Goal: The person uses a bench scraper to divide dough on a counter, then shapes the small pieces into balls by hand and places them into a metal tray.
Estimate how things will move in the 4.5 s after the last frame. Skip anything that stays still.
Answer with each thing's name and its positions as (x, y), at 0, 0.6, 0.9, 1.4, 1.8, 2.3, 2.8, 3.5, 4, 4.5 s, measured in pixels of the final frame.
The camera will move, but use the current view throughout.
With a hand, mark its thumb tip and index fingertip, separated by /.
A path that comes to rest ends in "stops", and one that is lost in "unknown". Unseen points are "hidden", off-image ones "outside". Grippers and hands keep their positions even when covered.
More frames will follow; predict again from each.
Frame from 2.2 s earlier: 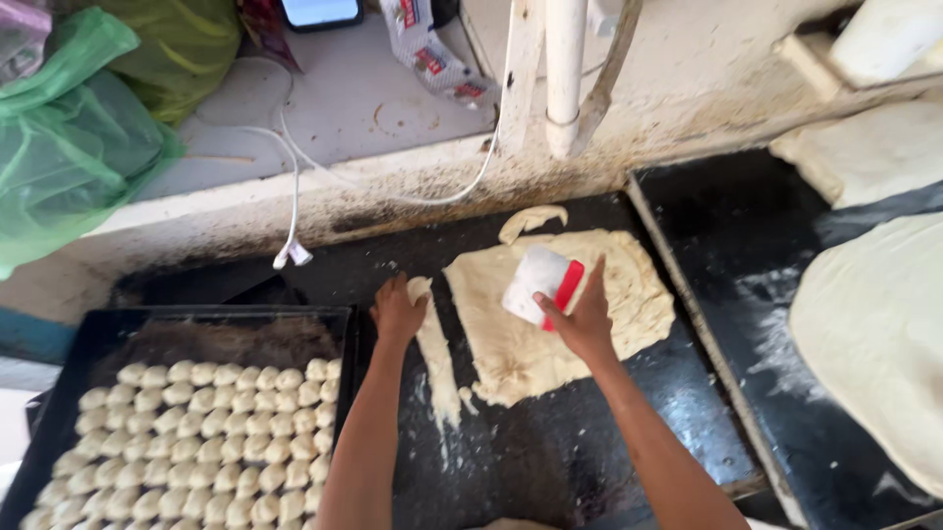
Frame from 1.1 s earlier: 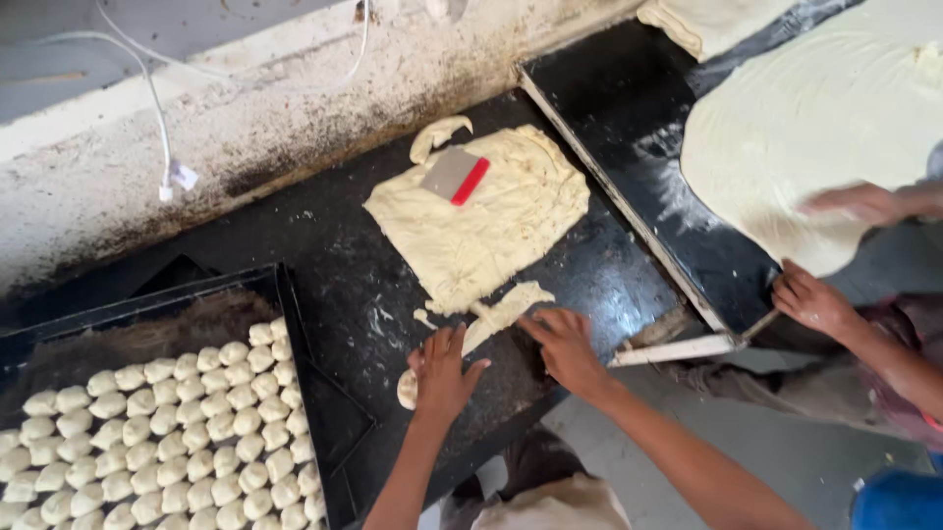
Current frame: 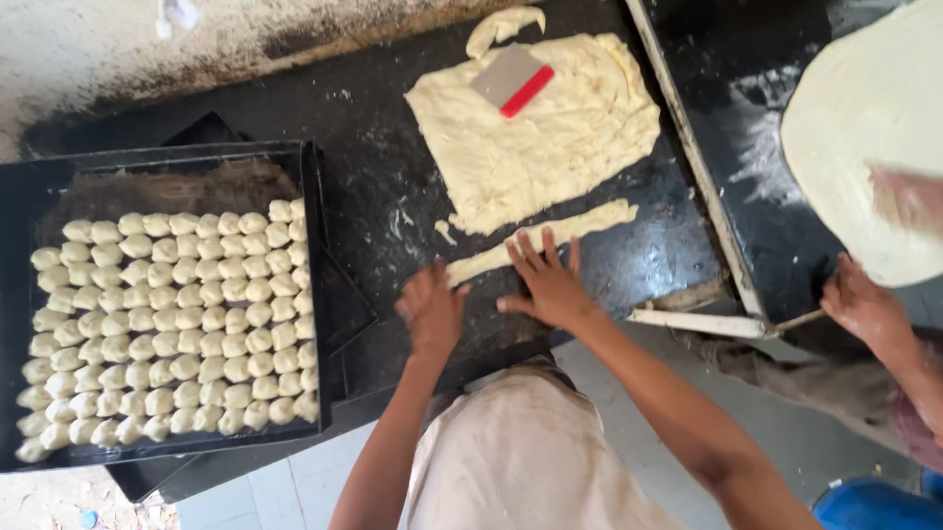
red-handled bench scraper: (513, 81) (513, 81) (467, 49) (403, 277) (468, 235) (550, 204) (606, 186) (561, 147) stops
long dough strip: (530, 241) (510, 253) (507, 233) (530, 236) (528, 230) hidden hidden hidden hidden hidden
small dough piece: hidden hidden hidden hidden (390, 285) (420, 257) (482, 220) (438, 224) (423, 223) (441, 193)
left hand: (466, 294)/(445, 268) (422, 302)/(418, 279) (414, 287)/(392, 252) (426, 298)/(399, 265) (406, 290)/(396, 270) (425, 263)/(414, 249) (474, 244)/(472, 228) (444, 249)/(443, 214) (430, 242)/(445, 219) (447, 214)/(442, 199)
right hand: (499, 306)/(511, 242) (471, 193)/(468, 191) (489, 76)/(474, 55) (436, 247)/(449, 227) (483, 219)/(499, 202) (538, 197)/(554, 181) (590, 177)/(604, 164) (466, 252)/(446, 212) (446, 230)/(433, 196) (495, 234)/(484, 201)

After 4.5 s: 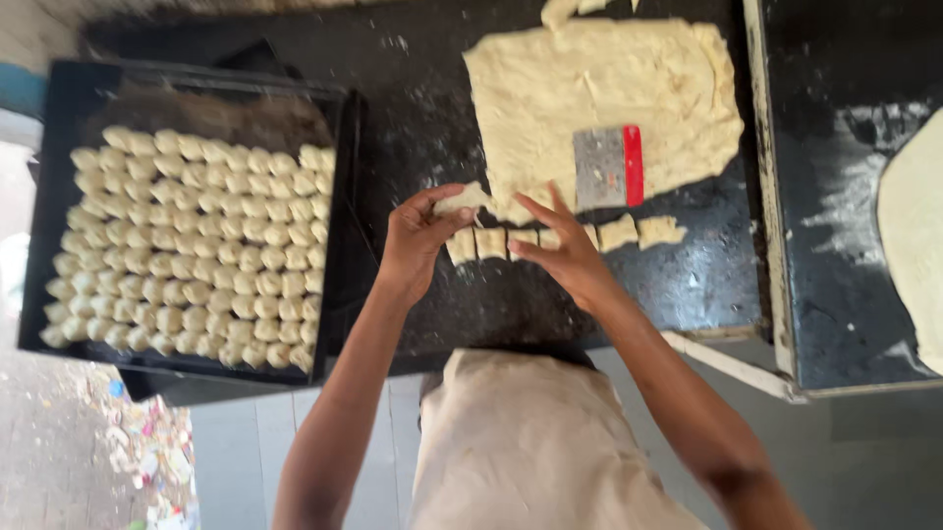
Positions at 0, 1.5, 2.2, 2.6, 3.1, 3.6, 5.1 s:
small dough piece: (461, 200) hidden (36, 103) stops
small dough piece: (461, 246) (461, 246) (402, 215) (411, 226) (464, 199) (484, 221) (317, 105)
left hand: (464, 216)/(463, 197) (96, 173)/(91, 141) (358, 233)/(371, 206) (377, 238)/(389, 213) (442, 206)/(445, 178) (466, 234)/(475, 206) (344, 173)/(343, 137)
right hand: (508, 253)/(507, 214) (353, 259)/(360, 241) (365, 262)/(357, 221) (417, 275)/(406, 246) (463, 207)/(461, 192) (481, 228)/(482, 206) (384, 171)/(375, 151)

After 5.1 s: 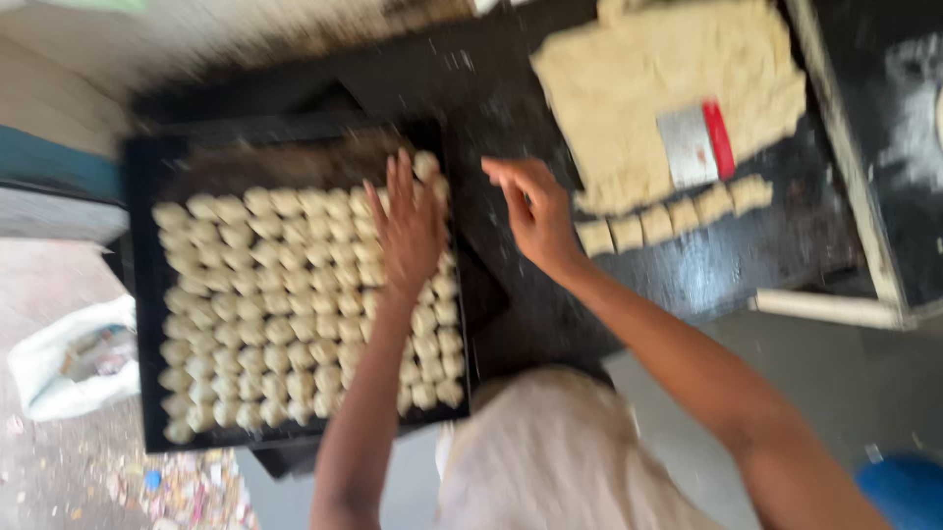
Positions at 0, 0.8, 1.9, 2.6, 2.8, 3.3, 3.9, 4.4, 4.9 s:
small dough piece: (595, 237) (558, 235) (511, 252) (306, 146) (390, 149) stops
small dough piece: (626, 231) (626, 231) (626, 231) (626, 231) (592, 213) (530, 212) (621, 228) (589, 232) (459, 261)
left hand: (439, 206)/(432, 171) (569, 242)/(570, 219) (524, 260)/(524, 231) (333, 141)/(330, 124) (464, 183)/(450, 144) (537, 220)/(525, 192) (622, 233)/(632, 207) (591, 235)/(587, 218) (470, 254)/(467, 232)
right hand: (498, 193)/(485, 176) (579, 241)/(574, 219) (521, 248)/(502, 211) (511, 229)/(489, 217) (604, 223)/(591, 204) (578, 217)/(572, 210) (639, 222)/(630, 204) (616, 228)/(606, 200) (464, 248)/(444, 216)

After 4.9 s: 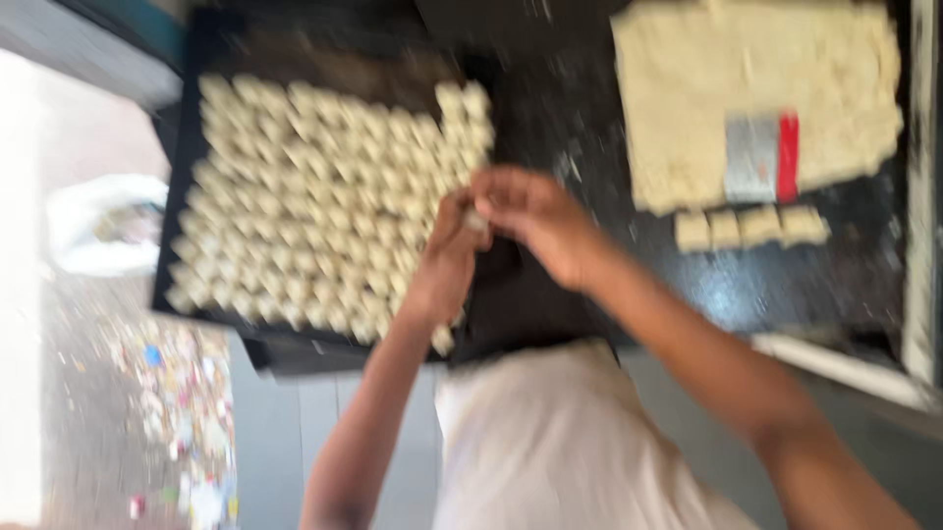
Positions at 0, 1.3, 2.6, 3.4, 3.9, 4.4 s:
small dough piece: (476, 218) (410, 90) stops
small dough piece: (693, 231) (586, 221) (591, 236) (367, 42) (429, 61) (494, 82)
small dough piece: (723, 230) (723, 230) (723, 230) (723, 230) (723, 230) (576, 213)
left hand: (487, 212)/(491, 192) (568, 210)/(582, 202) (578, 235)/(580, 220) (327, 75)/(300, 43) (389, 84)/(360, 35) (585, 211)/(587, 198)
right hand: (482, 203)/(472, 166) (670, 188)/(659, 166) (607, 239)/(609, 209) (400, 93)/(370, 50) (652, 217)/(653, 194) (667, 192)/(665, 165)

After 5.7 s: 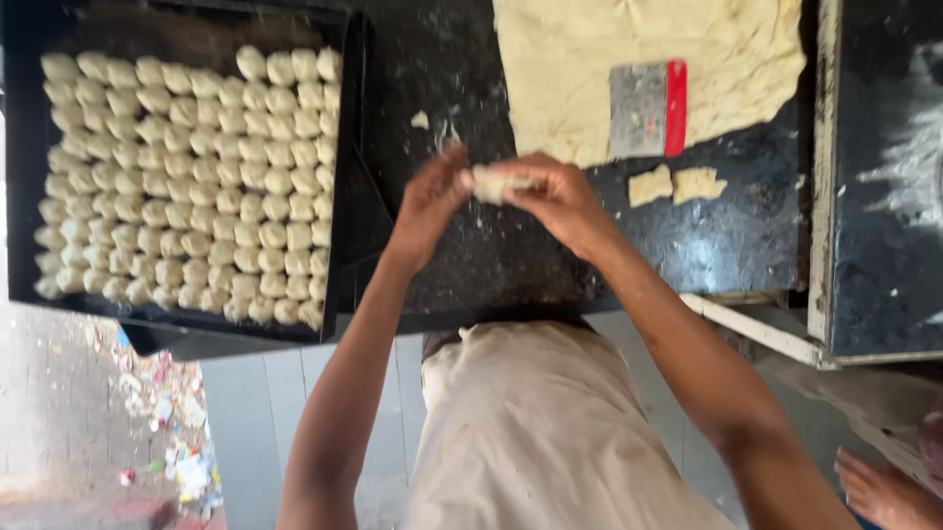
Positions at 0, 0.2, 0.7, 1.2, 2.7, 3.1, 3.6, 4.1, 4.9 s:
small dough piece: (494, 183) (484, 188) (478, 186) (439, 163) (240, 57) stops
small dough piece: (650, 185) (650, 185) (650, 185) (650, 185) (650, 185) (651, 175) (489, 194) (438, 183) (400, 188)
left hand: (470, 179)/(464, 150) (479, 182)/(484, 166) (478, 201)/(476, 183) (450, 182)/(447, 157) (317, 69)/(288, 2) (445, 199)/(452, 172) (476, 205)/(498, 188) (449, 191)/(446, 175) (401, 189)/(413, 167)
right hand: (506, 190)/(495, 168) (503, 195)/(488, 181) (497, 189)/(491, 172) (492, 205)/(501, 162) (423, 164)/(405, 134) (638, 186)/(634, 162) (501, 223)/(478, 203) (520, 284)/(518, 279) (419, 237)/(418, 231)

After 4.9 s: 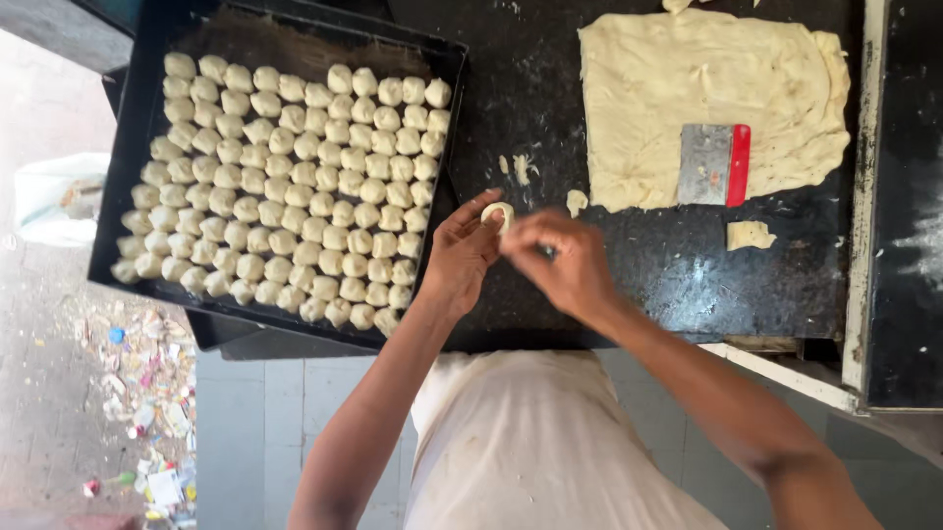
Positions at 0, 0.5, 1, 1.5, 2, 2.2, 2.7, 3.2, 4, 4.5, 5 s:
small dough piece: (498, 216) (459, 207) (311, 142) (313, 99) (315, 65) stops
small dough piece: (748, 236) (748, 236) (748, 236) (748, 236) (681, 223) (624, 217) (579, 187) (568, 234) (502, 188) (467, 210) hidden
left hand: (493, 217)/(499, 197) (454, 217)/(472, 199) (281, 137)/(267, 88) (256, 100)/(261, 101) (589, 235)/(610, 205) (607, 226)/(627, 202) (576, 204)/(587, 186) (571, 243)/(570, 223) (497, 207)/(499, 174) (463, 224)/(478, 196) (297, 50)/outside
right hand: (511, 263)/(512, 257) (470, 242)/(461, 223) (336, 160)/(303, 135) (450, 191)/(427, 174) (692, 230)/(697, 200) (627, 237)/(644, 194) (594, 225)/(595, 194) (580, 242)/(579, 223) (521, 225)/(515, 204) (481, 211)/(484, 188) (494, 154)/(494, 146)

